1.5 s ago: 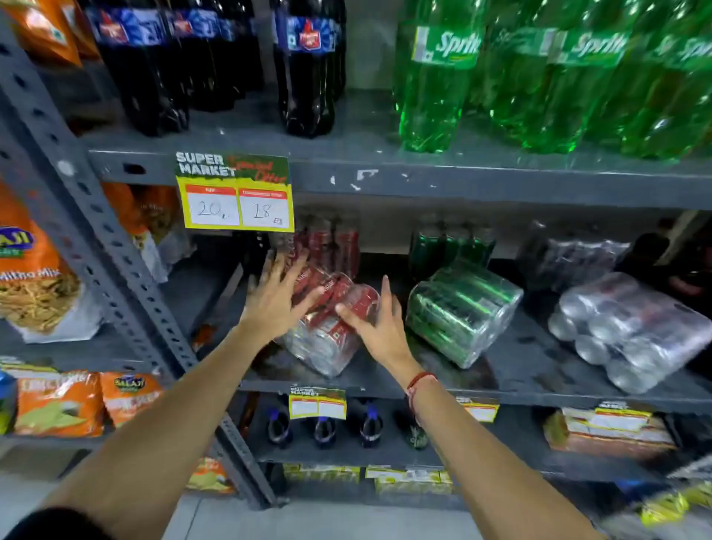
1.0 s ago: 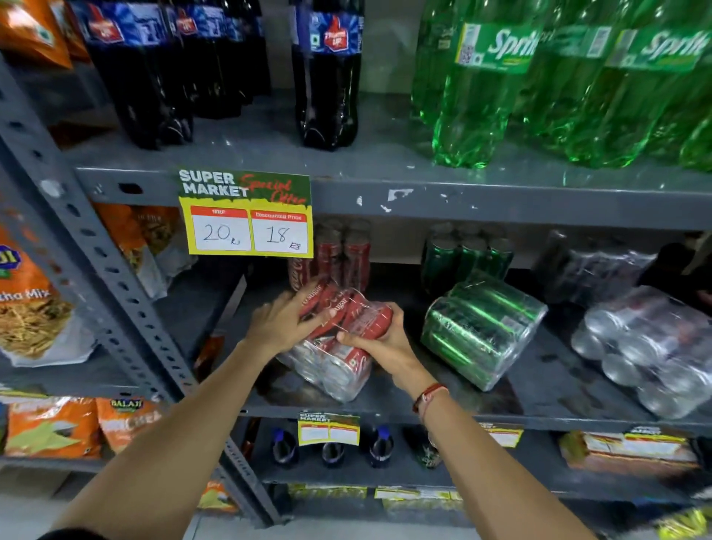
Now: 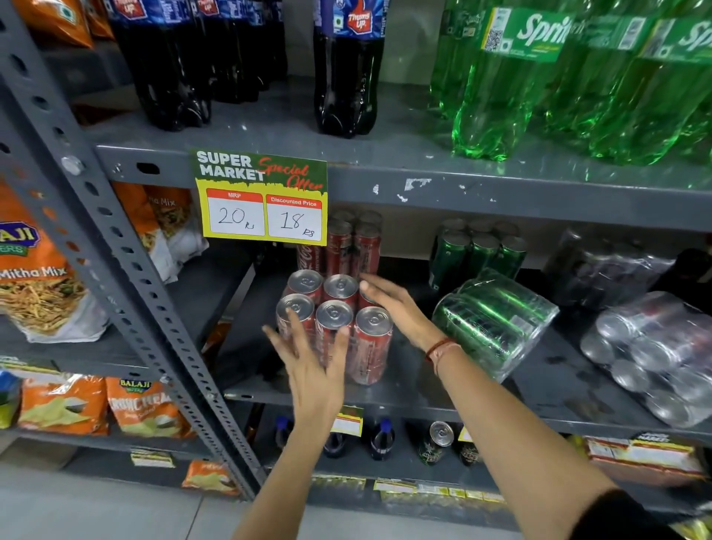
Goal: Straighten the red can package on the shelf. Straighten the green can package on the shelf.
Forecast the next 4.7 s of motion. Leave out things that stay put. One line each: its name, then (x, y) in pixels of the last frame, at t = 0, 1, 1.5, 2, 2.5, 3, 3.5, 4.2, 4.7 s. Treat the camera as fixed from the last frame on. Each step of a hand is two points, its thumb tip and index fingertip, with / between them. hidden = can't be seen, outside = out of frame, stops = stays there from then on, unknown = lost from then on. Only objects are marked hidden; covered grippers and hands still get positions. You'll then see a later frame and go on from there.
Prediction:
green can six-pack: (496, 323) (496, 323) (496, 323) (496, 323) (491, 325) (496, 327) (539, 327) (539, 336) (524, 334)
left hand: (348, 331)/(288, 303) (394, 342)/(307, 320) (306, 343)/(295, 280) (302, 339)/(295, 275) (511, 347)/(445, 304) (526, 326)/(437, 288) (553, 366)/(492, 276) (541, 361)/(484, 305) (520, 312)/(483, 279)
right hand: (358, 285)/(358, 272) (339, 289)/(343, 268) (329, 316)/(365, 285) (343, 323)/(375, 289) (503, 300)/(535, 270) (495, 312)/(490, 268) (536, 336)/(582, 283) (577, 333)/(617, 300) (562, 319)/(563, 300)

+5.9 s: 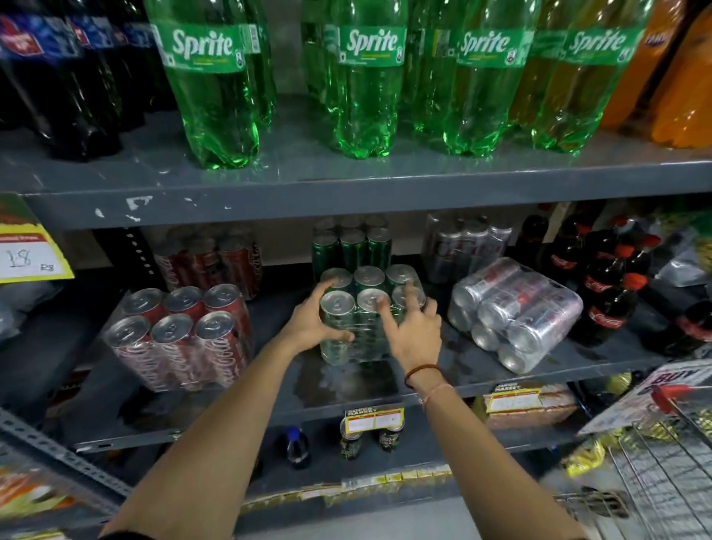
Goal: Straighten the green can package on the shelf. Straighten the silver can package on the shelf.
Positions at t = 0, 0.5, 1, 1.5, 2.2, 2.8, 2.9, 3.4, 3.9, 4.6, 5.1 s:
silver can six-pack: (515, 313) (515, 313) (507, 312) (506, 311) (497, 300) (497, 299) (506, 303) (498, 302) (494, 299) (500, 296) (511, 309)
left hand: (357, 336)/(338, 280) (424, 266)/(396, 220) (517, 317)/(498, 265) (524, 333)/(479, 272) (501, 362)/(460, 299) (521, 288)/(477, 265) (509, 282)/(482, 258) (474, 260)/(465, 250) (555, 322)/(485, 278) (500, 313)/(476, 258) (515, 326)/(487, 269)
right hand: (380, 299)/(406, 285) (505, 275)/(545, 261) (522, 302)/(567, 284) (515, 311)/(543, 286) (517, 320)/(543, 278) (539, 278)/(540, 263) (547, 285)/(553, 273) (537, 298)/(547, 281) (507, 274)/(511, 251) (510, 277)/(531, 261) (522, 291)/(544, 269)

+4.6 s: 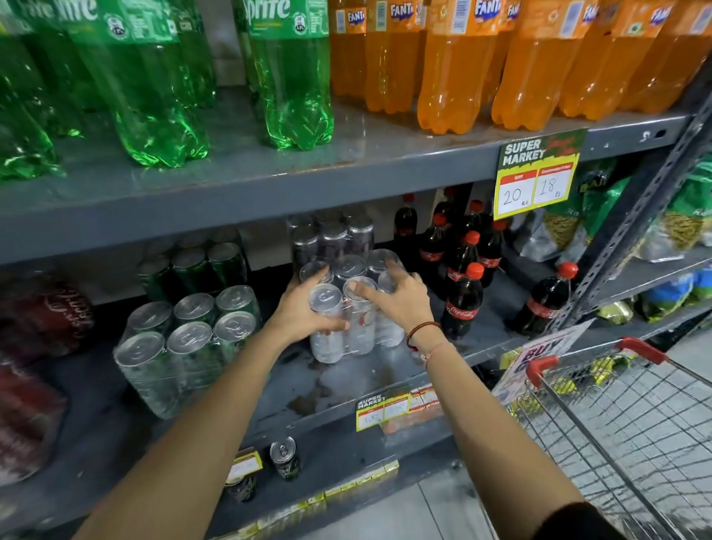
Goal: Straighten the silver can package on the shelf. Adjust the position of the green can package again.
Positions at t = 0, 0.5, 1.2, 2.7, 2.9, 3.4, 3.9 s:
green can six-pack: (189, 347) (189, 347) (189, 347) (188, 364) (182, 380) (176, 397) (153, 409)
silver can six-pack: (354, 305) (360, 316) (367, 330) (388, 324) stops
left hand: (347, 326)/(325, 266) (359, 340)/(332, 278) (365, 358)/(336, 290) (177, 390)/(145, 325) (174, 417)/(133, 340) (168, 437)/(126, 354) (116, 432)/(54, 354)
right hand: (353, 285)/(384, 262) (362, 300)/(393, 270) (372, 315)/(399, 279) (186, 385)/(226, 307) (188, 403)/(219, 319) (196, 423)/(220, 329) (137, 410)/(193, 319)

